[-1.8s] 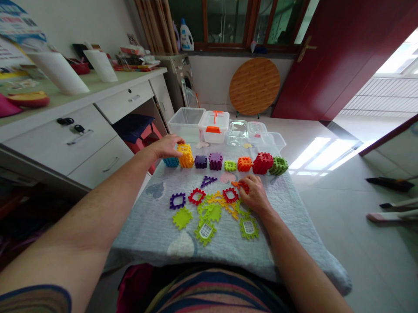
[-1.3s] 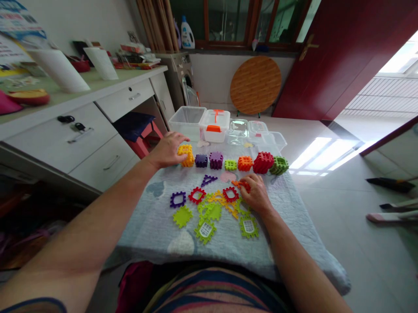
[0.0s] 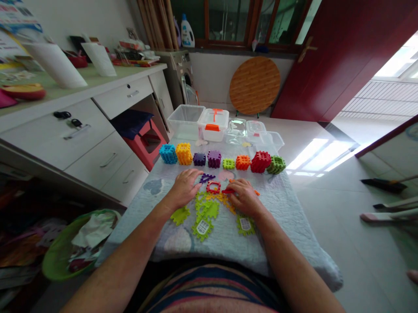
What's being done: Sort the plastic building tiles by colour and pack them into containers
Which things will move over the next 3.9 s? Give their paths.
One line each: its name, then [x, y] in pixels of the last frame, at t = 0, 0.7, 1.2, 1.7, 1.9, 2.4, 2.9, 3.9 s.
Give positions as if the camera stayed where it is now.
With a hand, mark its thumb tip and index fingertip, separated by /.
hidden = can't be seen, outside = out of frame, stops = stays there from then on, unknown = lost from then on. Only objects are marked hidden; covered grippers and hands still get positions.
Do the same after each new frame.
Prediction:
red square frame tile: [214, 187] [214, 187] [214, 187] [214, 187] [212, 187] [213, 188] [214, 187] [246, 153]
red square frame tile: [228, 191] [237, 184] [237, 183] [216, 184] [214, 184] [213, 186] [214, 185] [246, 151]
dark purple square frame tile: hidden [182, 193] [189, 188] stops
left hand: [201, 184]/[205, 175] [184, 195]/[187, 187] [187, 185]/[191, 180] [187, 185]/[191, 183] stops
right hand: [231, 194]/[225, 193] [234, 189]/[236, 178] [233, 188]/[236, 176] [213, 190]/[214, 182] [210, 190]/[212, 183] [210, 194]/[213, 185] [212, 193]/[215, 182] [246, 158]/[243, 149]

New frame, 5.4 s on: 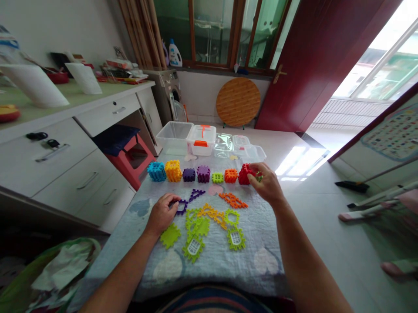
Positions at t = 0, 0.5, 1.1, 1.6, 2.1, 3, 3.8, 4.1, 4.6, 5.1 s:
orange triangle tile: [228, 198] [228, 198] [224, 195] [240, 199] [240, 198] [239, 198] [243, 206] stops
orange triangle tile: [238, 204] [238, 204] [235, 199] [243, 204] [242, 204] [242, 200] [246, 207] stops
right hand: [250, 174]/[247, 168] [236, 203]/[233, 194] [233, 198]/[233, 198] [248, 198]/[250, 198] [247, 198]/[246, 193] [236, 199]/[241, 193] [250, 209]/[247, 203] [252, 211]/[251, 205] [252, 209]/[250, 206] [255, 207]/[251, 205]

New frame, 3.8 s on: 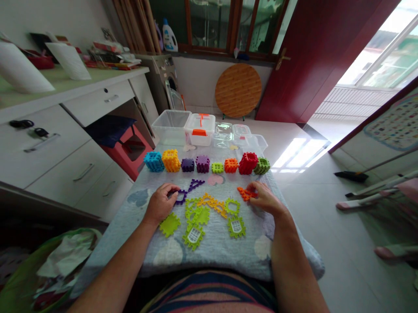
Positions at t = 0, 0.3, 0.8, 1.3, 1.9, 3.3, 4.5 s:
orange triangle tile: [244, 194] [245, 194] [245, 194] [245, 194] [244, 193] [235, 187] [235, 186]
orange triangle tile: [247, 196] [248, 196] [248, 196] [247, 196] [246, 194] [236, 189] [236, 188]
right hand: [250, 198]/[247, 193] [253, 200]/[252, 194] [253, 198]/[251, 195] [255, 196]/[251, 194] [256, 197]/[255, 198] [235, 192]/[236, 188] [241, 191]/[241, 191]

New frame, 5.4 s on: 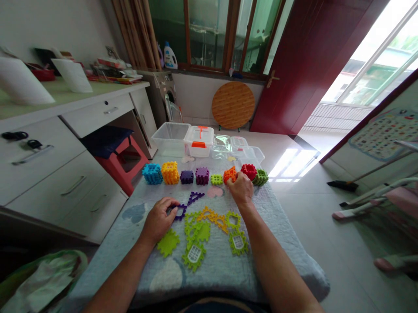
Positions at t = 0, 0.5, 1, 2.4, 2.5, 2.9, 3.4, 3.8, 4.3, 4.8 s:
dark purple square frame tile: [179, 211] [179, 211] [179, 211] [179, 211] [179, 211] [179, 211] [179, 211] [179, 206] [176, 201] [176, 202]
dark purple triangle tile: [194, 197] [194, 197] [194, 197] [194, 197] [194, 197] [194, 197] [194, 197] [194, 197] [194, 197] [203, 199]
right hand: [232, 178]/[234, 179] [231, 177]/[235, 178] [232, 193]/[230, 193] outside/[83, 308] outside [130, 312]/outside [179, 240]/[168, 237] [219, 201]/[212, 199] [218, 198]/[212, 196] [211, 205]/[208, 206]

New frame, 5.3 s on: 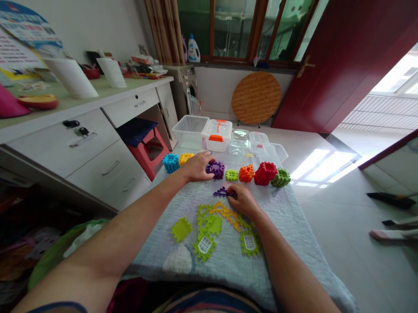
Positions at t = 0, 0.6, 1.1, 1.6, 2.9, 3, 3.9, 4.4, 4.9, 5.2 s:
dark purple square frame tile: [212, 168] [213, 164] [205, 162] hidden [203, 167] stops
dark purple triangle tile: [222, 192] [222, 192] [222, 192] [222, 192] [204, 176] [200, 170] [201, 165] stops
left hand: [212, 175]/[216, 165] [213, 169]/[216, 160] [201, 168]/[204, 163] [201, 172]/[205, 167] [199, 181]/[197, 182] [194, 176]/[193, 176] [200, 169]/[199, 171] [202, 170]/[198, 174] [198, 259]/[205, 208] [203, 261]/[208, 208]

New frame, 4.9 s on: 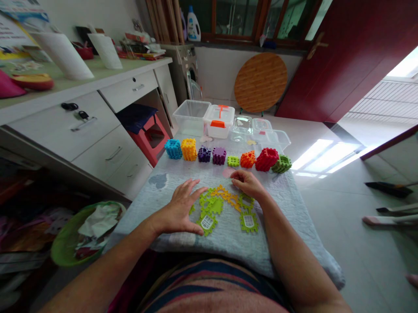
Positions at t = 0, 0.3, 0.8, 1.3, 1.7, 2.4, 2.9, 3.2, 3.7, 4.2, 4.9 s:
lime tile with white window: [207, 223] [208, 219] [214, 195] [216, 193] [216, 192] [219, 188] [232, 180] [245, 178] [246, 184] stops
solid lime square tile: [191, 210] hidden hidden hidden [194, 200] stops
solid lime square tile: [216, 205] [216, 203] [219, 184] [221, 181] [221, 181] [217, 180] [220, 187] stops
lime square frame tile: [246, 203] [246, 203] [246, 203] [247, 202] [246, 188] stops
lime square frame tile: [206, 195] [206, 194] [206, 189] [206, 185] [206, 181] [188, 175] [192, 177] stops
lime triangle tile: [204, 204] [205, 204] [205, 199] [205, 194] [204, 190] stops
yellow triangle tile: [221, 191] [221, 191] [229, 178] [231, 175] stops
left hand: [201, 234]/[207, 190] [205, 236]/[209, 191] [215, 205]/[214, 182] [216, 202]/[215, 185] [209, 184]/[208, 181] [194, 175]/[191, 165] [197, 180]/[196, 172] [197, 181]/[198, 174] stops
right hand: [232, 183]/[231, 181] [233, 182]/[231, 180] [238, 176]/[237, 176] [246, 212]/[241, 198] [247, 184]/[244, 189] [216, 194]/[215, 192] [232, 176]/[231, 172] [247, 174]/[245, 172] [243, 187]/[244, 180] [244, 195]/[244, 182] [243, 195]/[244, 181]

